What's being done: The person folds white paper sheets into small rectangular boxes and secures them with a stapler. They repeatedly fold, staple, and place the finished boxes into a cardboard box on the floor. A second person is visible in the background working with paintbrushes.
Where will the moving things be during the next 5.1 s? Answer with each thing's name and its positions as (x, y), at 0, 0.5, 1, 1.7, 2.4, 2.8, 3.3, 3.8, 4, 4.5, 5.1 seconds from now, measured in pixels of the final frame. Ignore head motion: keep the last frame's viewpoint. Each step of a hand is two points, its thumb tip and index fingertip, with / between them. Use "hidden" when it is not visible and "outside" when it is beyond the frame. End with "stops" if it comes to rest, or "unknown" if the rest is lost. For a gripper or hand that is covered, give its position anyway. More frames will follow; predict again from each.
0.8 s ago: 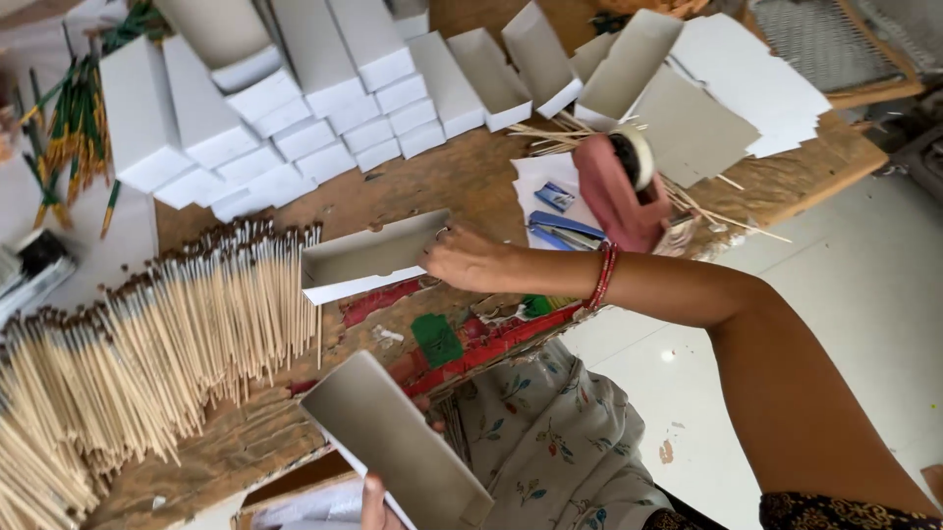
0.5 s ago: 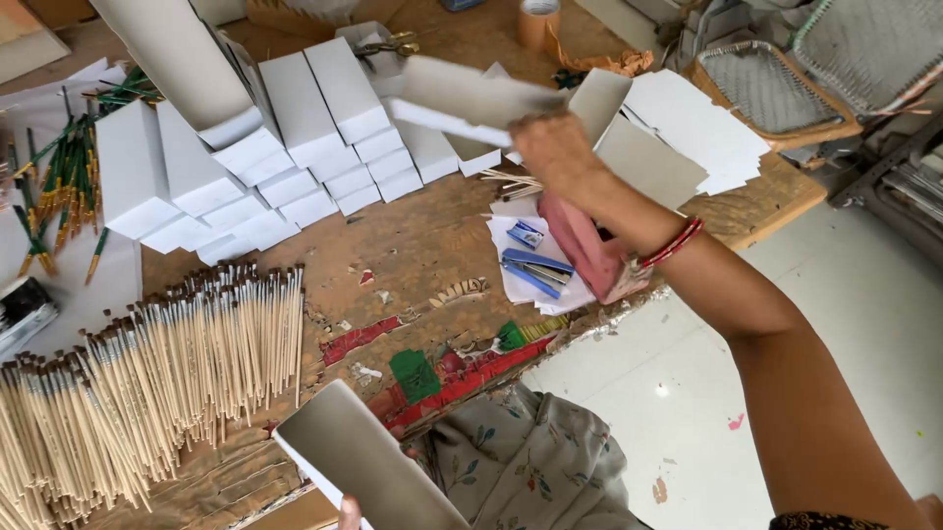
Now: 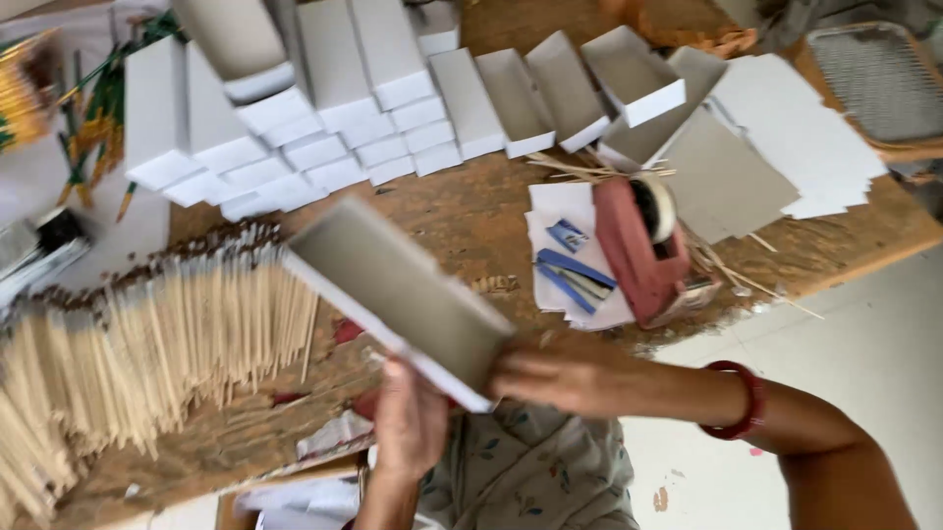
open white paper box: (398, 302) hidden hidden hidden hidden hidden hidden (704, 50) stops
brown cardboard carton: (292, 498) outside outside outside outside stops
stack of nested open white boxes: hidden outside outside outside outside outside outside (409, 408) (485, 264) (570, 57) (602, 27)
left hand: (395, 359)/(423, 301) (335, 512)/(333, 516) (418, 527)/outside outside outside outside outside unknown
right hand: (513, 384)/(495, 383) (510, 284)/(499, 279) (401, 444)/(395, 423) (370, 461)/(369, 434) (365, 461)/(358, 438) (374, 459)/(363, 430) (376, 469)/(368, 439) outside/(385, 435) (532, 315)/(531, 283) (614, 103)/(620, 94) (643, 71)/(649, 66)

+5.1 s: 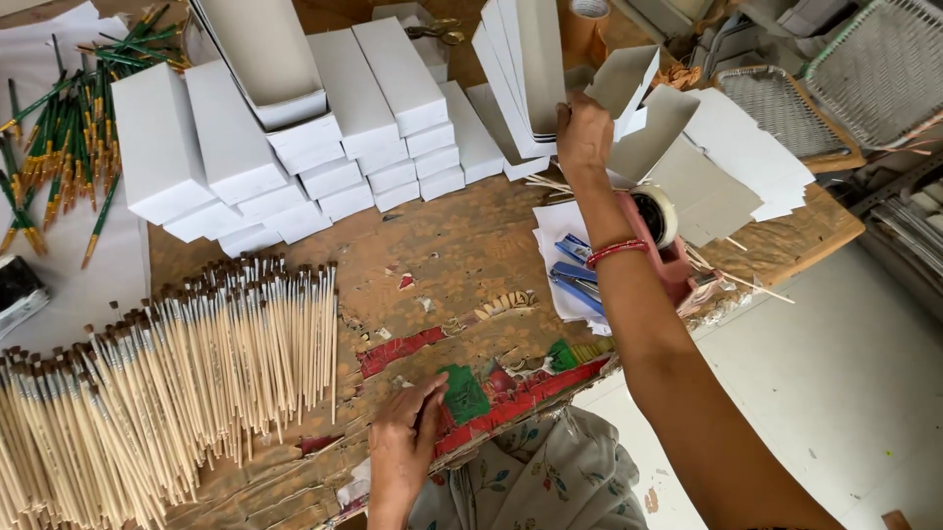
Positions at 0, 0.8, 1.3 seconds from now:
open white paper box: hidden (423, 337) (384, 378)
left hand: (436, 397)/(440, 373) (461, 513)/(468, 497) outside
right hand: (564, 105)/(568, 101) (455, 293)/(444, 286) (439, 426)/(429, 423)

